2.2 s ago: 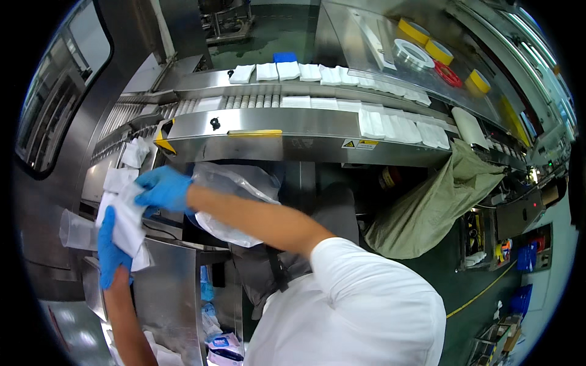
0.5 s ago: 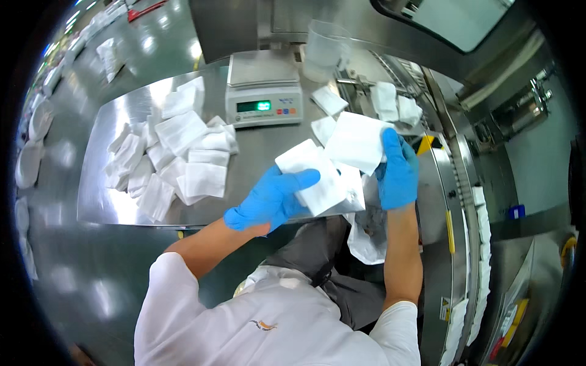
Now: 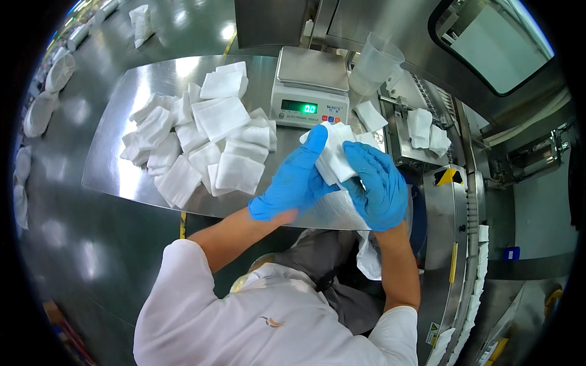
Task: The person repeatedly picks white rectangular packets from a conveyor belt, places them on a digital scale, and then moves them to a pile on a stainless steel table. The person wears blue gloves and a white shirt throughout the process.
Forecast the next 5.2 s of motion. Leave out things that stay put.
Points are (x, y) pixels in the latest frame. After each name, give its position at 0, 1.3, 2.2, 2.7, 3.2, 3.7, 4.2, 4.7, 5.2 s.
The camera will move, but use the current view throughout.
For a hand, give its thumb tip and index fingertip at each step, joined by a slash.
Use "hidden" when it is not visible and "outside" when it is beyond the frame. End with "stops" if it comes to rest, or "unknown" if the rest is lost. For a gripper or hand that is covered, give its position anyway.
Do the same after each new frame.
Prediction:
white folded wipe packet: (340, 152) (370, 105) (318, 73) (329, 78) (393, 45) (408, 34) (458, 162) (475, 230) hidden
white folded wipe packet: (328, 157) (323, 183) (284, 49) (315, 56) (377, 37) (397, 22) (452, 156) (467, 233) (451, 278)
left hand: (315, 133)/(331, 134) (337, 176)/(341, 158) (292, 43)/(287, 44) (322, 54)/(316, 53) (380, 39)/(374, 34) (398, 26)/(395, 21) (434, 144)/(434, 136) (466, 219)/(458, 216) (458, 262)/(452, 258)
right hand: (350, 174)/(357, 149) (392, 99)/(382, 97) (353, 67)/(358, 80) (335, 68)/(348, 82) (389, 49)/(385, 48) (395, 39)/(398, 39) (466, 169)/(461, 167) (479, 245)/(477, 241) (426, 295)/(438, 292)

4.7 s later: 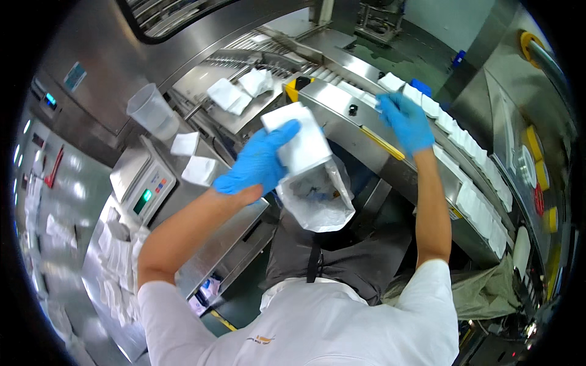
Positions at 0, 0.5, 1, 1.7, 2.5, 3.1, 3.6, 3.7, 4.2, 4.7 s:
white folded wipe packet: (298, 138) (346, 187) (346, 205) (217, 210) (101, 212) (114, 171) (116, 177) (116, 177) (116, 177) (164, 144)
white folded wipe packet: hidden hidden (333, 211) (222, 196) (129, 199) (120, 213) (109, 186) (100, 194) (107, 186) (138, 170)
left hand: (300, 120)/(305, 121) (335, 165)/(345, 159) (331, 186)/(344, 179) (215, 216)/(215, 179) (121, 228)/(112, 210) (115, 227)/(106, 210) (91, 182)/(106, 178) (87, 178)/(104, 173) (100, 173)/(112, 170) (147, 143)/(155, 143)
right hand: (382, 103)/(379, 101) (355, 219)/(358, 207) (360, 240)/(357, 234) (258, 203)/(261, 188) (115, 164)/(117, 151) (127, 141)/(131, 135) (154, 129)/(160, 122) (154, 129)/(162, 123) (147, 131)/(164, 130) (168, 127)/(176, 126)

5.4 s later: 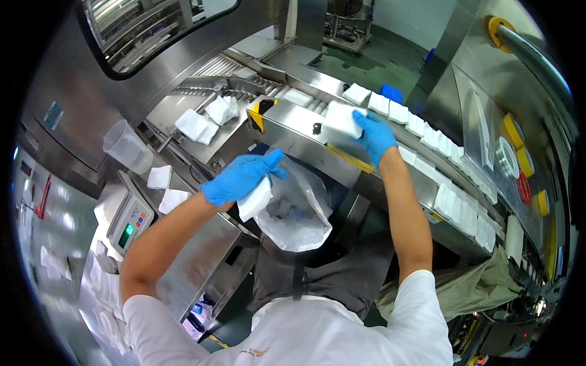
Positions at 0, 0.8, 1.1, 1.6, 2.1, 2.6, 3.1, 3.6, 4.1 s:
white folded wipe packet: (255, 198) (243, 210) (136, 201) (113, 200) (113, 200) (131, 181) (128, 158) (139, 170) (159, 182)
left hand: (284, 155)/(285, 178) (232, 212)/(220, 181) (126, 203)/(120, 191) (100, 203)/(92, 202) (94, 199)/(97, 200) (122, 182)/(124, 185) (121, 162)/(120, 151) (132, 174)/(130, 163) (151, 184)/(150, 173)
right hand: (354, 112)/(350, 114) (250, 190)/(248, 196) (192, 219)/(193, 221) (145, 164)/(154, 164) (124, 164)/(142, 162) (129, 166)/(142, 163) (138, 167)/(145, 160) (149, 185)/(160, 174) (172, 196)/(180, 185)

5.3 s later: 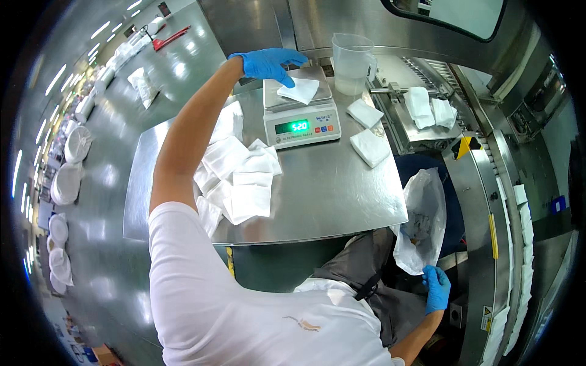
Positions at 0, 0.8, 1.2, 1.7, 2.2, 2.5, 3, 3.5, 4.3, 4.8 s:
white folded wipe packet: (299, 90) (420, 182) (513, 180) hidden hidden hidden hidden hidden hidden hidden
white folded wipe packet: (251, 202) (251, 202) (251, 202) (251, 202) (251, 202) (256, 207) (297, 225) (332, 188) (290, 85) (290, 85)
white folded wipe packet: (232, 215) (232, 215) (232, 215) (232, 215) (232, 215) (252, 218) (291, 238) (293, 228) (332, 221) (364, 238)
left hand: (294, 84)/(306, 60) (435, 198)/(442, 183) (426, 223)/(435, 191) (345, 276)/(352, 253) (251, 220)/(221, 199) (259, 223)/(230, 196) (291, 259)/(282, 212) (285, 236)/(284, 203) (323, 229)/(320, 190) (355, 244)/(358, 215)
right hand: (432, 269)/(428, 268) (448, 217)/(452, 202) (517, 185)/(511, 186) (499, 158)/(498, 155) (273, 208)/(274, 178) (270, 216)/(266, 182) (316, 230)/(309, 207) (347, 189)/(347, 163) (341, 244)/(336, 207) (372, 235)/(378, 208)

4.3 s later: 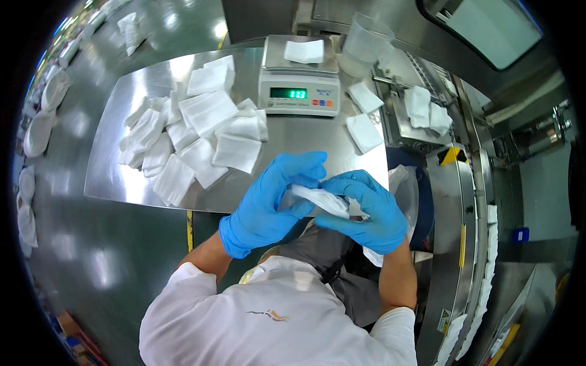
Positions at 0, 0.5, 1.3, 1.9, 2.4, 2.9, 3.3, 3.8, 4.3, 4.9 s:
white folded wipe packet: (304, 51) (304, 51) (298, 55) (293, 164) (367, 243) (452, 290) (461, 304) hidden hidden hidden
white folded wipe packet: (322, 200) (350, 224) (362, 82) (307, 53) (307, 53) (307, 53) (307, 53) (307, 53) (307, 53) (333, 72)
white folded wipe packet: (211, 113) (211, 113) (211, 113) (211, 113) (211, 113) (211, 113) (211, 113) (211, 113) (211, 113) (197, 120)
left hand: (309, 208)/(318, 165) (340, 229)/(347, 199) (294, 60)/(292, 42) (293, 173)/(279, 152) (355, 243)/(352, 227) (451, 283)/(461, 266) (464, 301)/(471, 292) (451, 270)/(461, 251) (207, 138)/(205, 95) (209, 107)/(219, 93)
right hand: (325, 227)/(329, 186) (359, 222)/(369, 197) (373, 80)/(370, 82) (328, 145)/(322, 136) (373, 241)/(371, 231) (446, 299)/(443, 293) (449, 331)/(456, 333) (464, 288)/(467, 280) (304, 78)/(319, 44) (339, 80)/(344, 66)

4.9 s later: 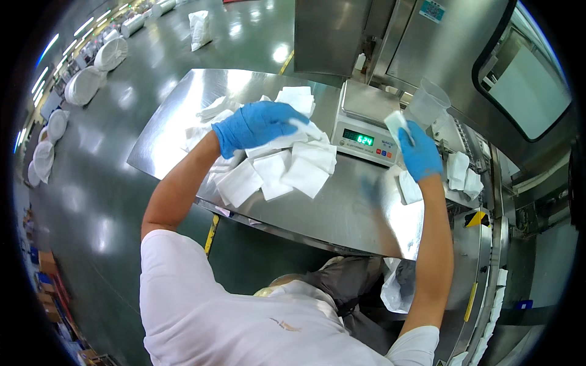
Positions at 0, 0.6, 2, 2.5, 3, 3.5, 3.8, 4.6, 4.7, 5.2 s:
white folded wipe packet: (398, 128) (442, 302) (500, 272) (503, 273) (506, 274) (509, 276) (509, 276) hidden hidden hidden
white folded wipe packet: (279, 137) (377, 98) (365, 98) (365, 98) (364, 95) (400, 91) (396, 166) (374, 102) (377, 105) (377, 105)
white folded wipe packet: (409, 187) (409, 187) (409, 187) (409, 187) (409, 187) (409, 187) (409, 187) (433, 165) (427, 142) (390, 71)
left hand: (293, 129)/(304, 120) (375, 87)/(369, 82) (357, 84)/(366, 69) (360, 102)/(382, 92) (353, 100)/(370, 91) (402, 100)/(400, 87) (399, 175)/(398, 160) (380, 103)/(379, 88) (392, 98)/(389, 85) (383, 70)/(380, 61)
right hand: (403, 136)/(408, 125) (441, 307)/(448, 295) (498, 281)/(501, 278) (491, 302)/(496, 295) (487, 273)/(486, 271) (487, 272)/(489, 263) (430, 213)/(437, 207) (432, 172)/(437, 164) (427, 147)/(432, 139) (389, 84)/(389, 87)

